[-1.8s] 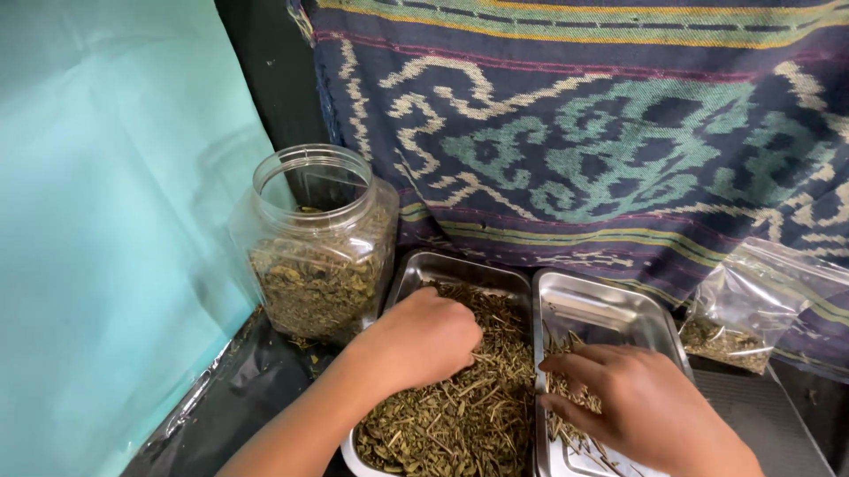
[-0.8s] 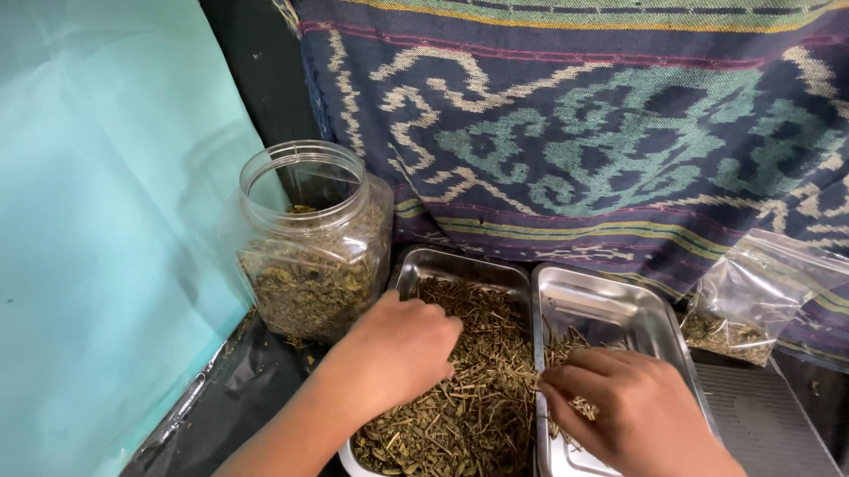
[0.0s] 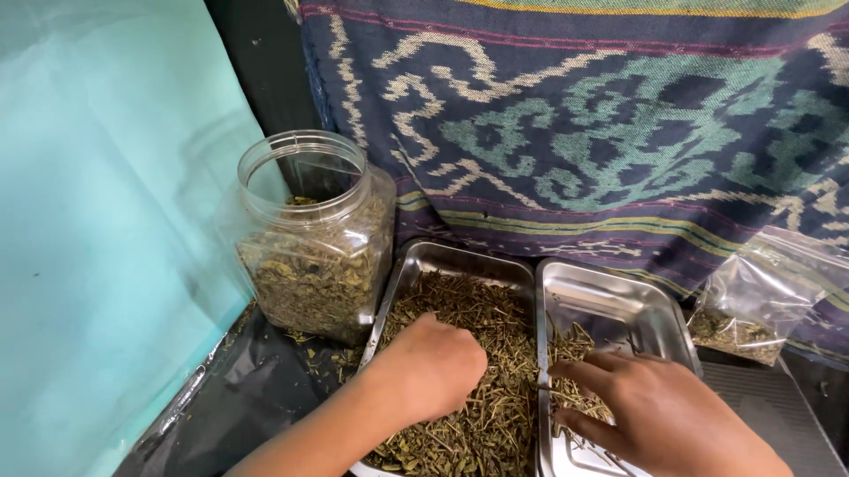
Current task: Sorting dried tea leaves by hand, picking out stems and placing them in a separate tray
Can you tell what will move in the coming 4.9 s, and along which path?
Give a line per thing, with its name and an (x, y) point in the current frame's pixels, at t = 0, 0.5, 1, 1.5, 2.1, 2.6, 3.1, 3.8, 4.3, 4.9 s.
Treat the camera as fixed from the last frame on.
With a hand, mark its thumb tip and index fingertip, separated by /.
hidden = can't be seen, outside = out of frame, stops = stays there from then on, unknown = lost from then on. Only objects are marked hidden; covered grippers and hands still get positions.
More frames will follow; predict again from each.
left hand: (438, 372)/(439, 397) (447, 378)/(445, 403) (509, 399)/(485, 391) (531, 386)/(516, 380) (536, 382)/(520, 375) (502, 372)/(475, 368) (489, 387)/(465, 373) (485, 410)/(465, 392) (460, 370)/(457, 403) (466, 342)/(436, 353)
right hand: (556, 416)/(551, 369) (549, 422)/(540, 373) (524, 417)/(529, 379) (534, 397)/(540, 366) (548, 374)/(553, 366) (554, 381)/(563, 374) (515, 405)/(519, 389) (530, 400)/(532, 394) (594, 406)/(602, 403) (519, 394)/(524, 374)

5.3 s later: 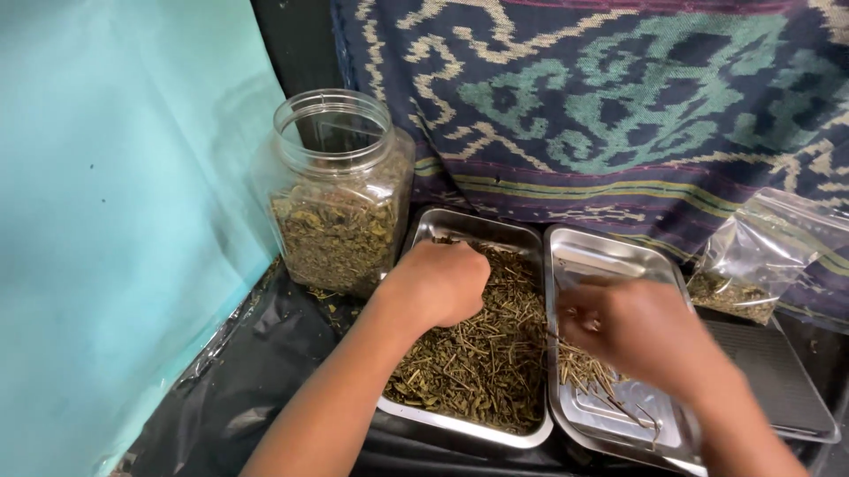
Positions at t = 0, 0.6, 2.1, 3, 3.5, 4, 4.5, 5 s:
left hand: (459, 289)/(449, 308) (464, 289)/(459, 308) (459, 295)/(467, 321) (508, 300)/(499, 326) (450, 299)/(459, 323) (487, 313)/(468, 325) (477, 306)/(490, 315) (487, 296)/(483, 319)
right hand: (569, 316)/(569, 326) (507, 339)/(520, 342) (599, 328)/(601, 316) (581, 336)/(580, 332) (612, 354)/(605, 312) (586, 355)/(577, 309) (573, 359)/(559, 305) (567, 360)/(559, 310)

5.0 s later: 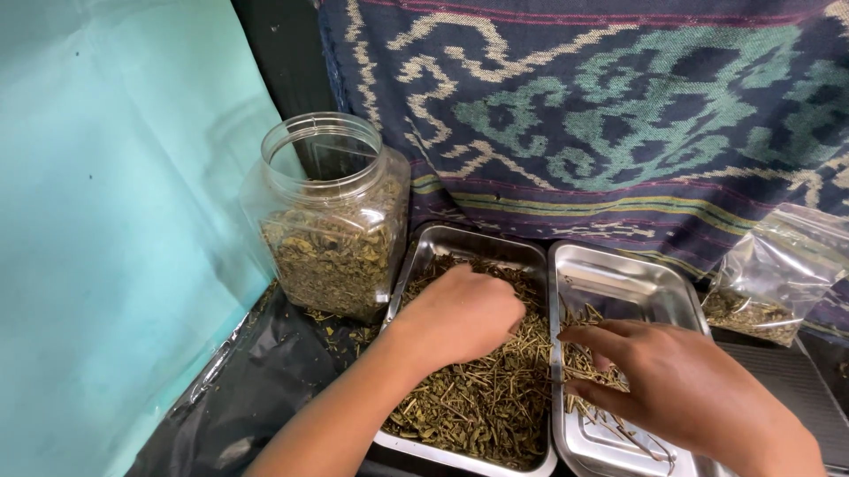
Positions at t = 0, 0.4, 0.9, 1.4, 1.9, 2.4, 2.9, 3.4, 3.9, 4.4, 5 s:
short brown tea stem: hidden (556, 361) (601, 345) hidden hidden hidden hidden hidden hidden hidden hidden
left hand: (487, 320)/(483, 345) (554, 364)/(541, 353) (499, 357)/(474, 350) (500, 361)/(478, 349) (461, 334)/(464, 351) (447, 325)/(460, 352) (501, 321)/(525, 331) (564, 337)/(568, 346) (556, 342)/(568, 341) (547, 334)/(564, 334) (528, 338)/(531, 314)
right hand: (571, 389)/(563, 334) (557, 384)/(560, 368) (605, 354)/(611, 344) (576, 383)/(566, 328) (573, 382)/(565, 332) (572, 383)/(564, 330) (569, 382)/(560, 329) (568, 363)/(588, 361) (574, 363)/(586, 359) (594, 362)/(590, 356) (631, 364)/(610, 316)

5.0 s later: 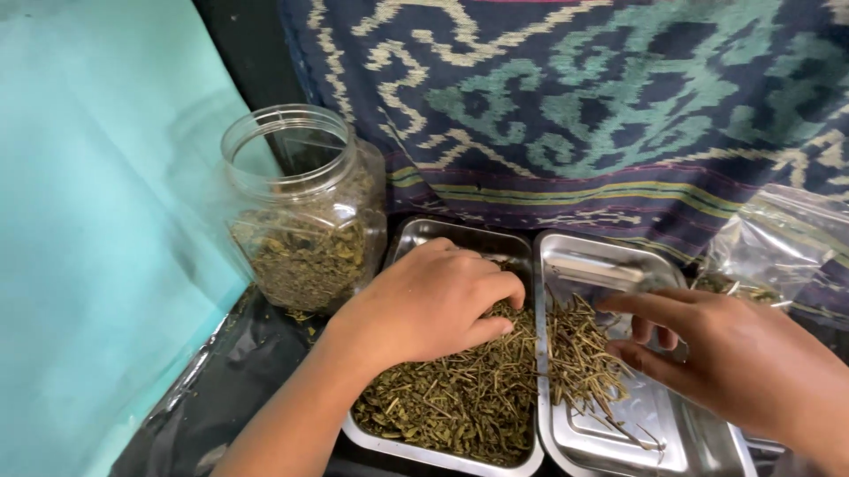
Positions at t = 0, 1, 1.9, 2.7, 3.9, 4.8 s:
left hand: (508, 332)/(512, 306) (424, 299)/(426, 311) (457, 329)/(438, 326) (474, 337)/(436, 336) (447, 317)/(433, 342) (514, 324)/(506, 324)
right hand: (615, 354)/(594, 305) (573, 369)/(553, 320) (540, 381)/(542, 374) (605, 344)/(610, 325) (555, 378)/(545, 327) (557, 361)/(556, 320)

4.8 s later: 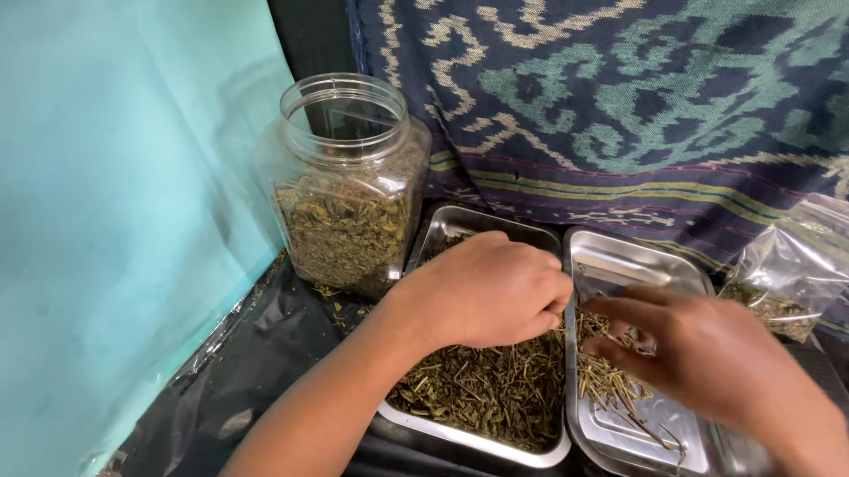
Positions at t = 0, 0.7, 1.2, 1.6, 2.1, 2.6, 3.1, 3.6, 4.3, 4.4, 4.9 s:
left hand: (556, 311)/(545, 310) (566, 303)/(560, 297) (583, 312)/(570, 314) (583, 317)/(568, 320) (618, 324)/(602, 329) (571, 275)/(564, 263) (509, 257)/(506, 232) (508, 263)/(503, 233) (508, 263)/(502, 242) (508, 263)/(502, 243) (509, 264)/(506, 233)
right hand: (591, 353)/(590, 313) (634, 324)/(622, 302) (617, 337)/(597, 333) (626, 349)/(611, 293) (613, 355)/(619, 346) (650, 341)/(631, 298) (539, 283)/(539, 270) (466, 251)/(471, 245) (516, 295)/(516, 279) (517, 307)/(510, 282) (520, 326)/(529, 298)

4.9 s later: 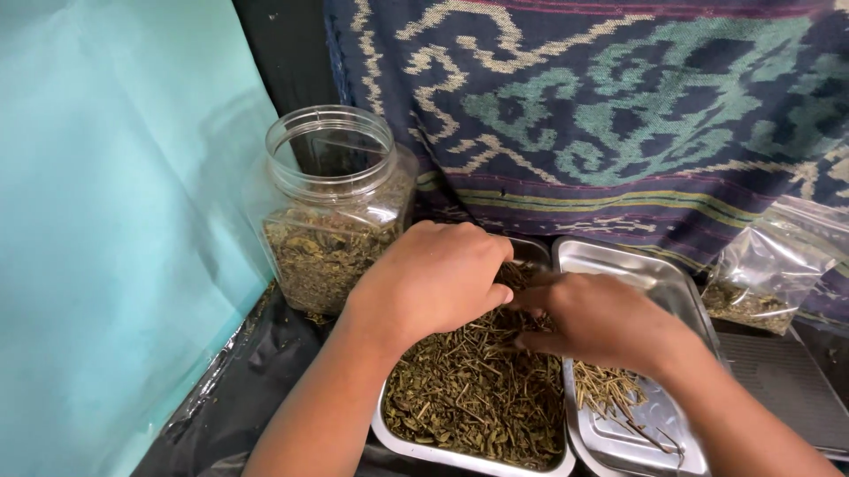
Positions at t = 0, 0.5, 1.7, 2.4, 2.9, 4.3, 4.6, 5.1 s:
pale yellow tea stem: hidden hidden (568, 316) (563, 324) (557, 339) hidden hidden hidden
left hand: (504, 290)/(498, 257) (527, 341)/(512, 322) (542, 324)/(523, 326) (515, 309)/(501, 313) (465, 263)/(455, 299) (477, 280)/(476, 315) (471, 279)/(471, 308) (496, 286)/(494, 320)
right hand: (518, 347)/(524, 318) (533, 339)/(525, 319) (568, 332)/(570, 318) (563, 339)/(565, 327) (560, 350)/(561, 345) (642, 325)/(639, 317) (648, 318)/(641, 306) (659, 318)/(648, 310)

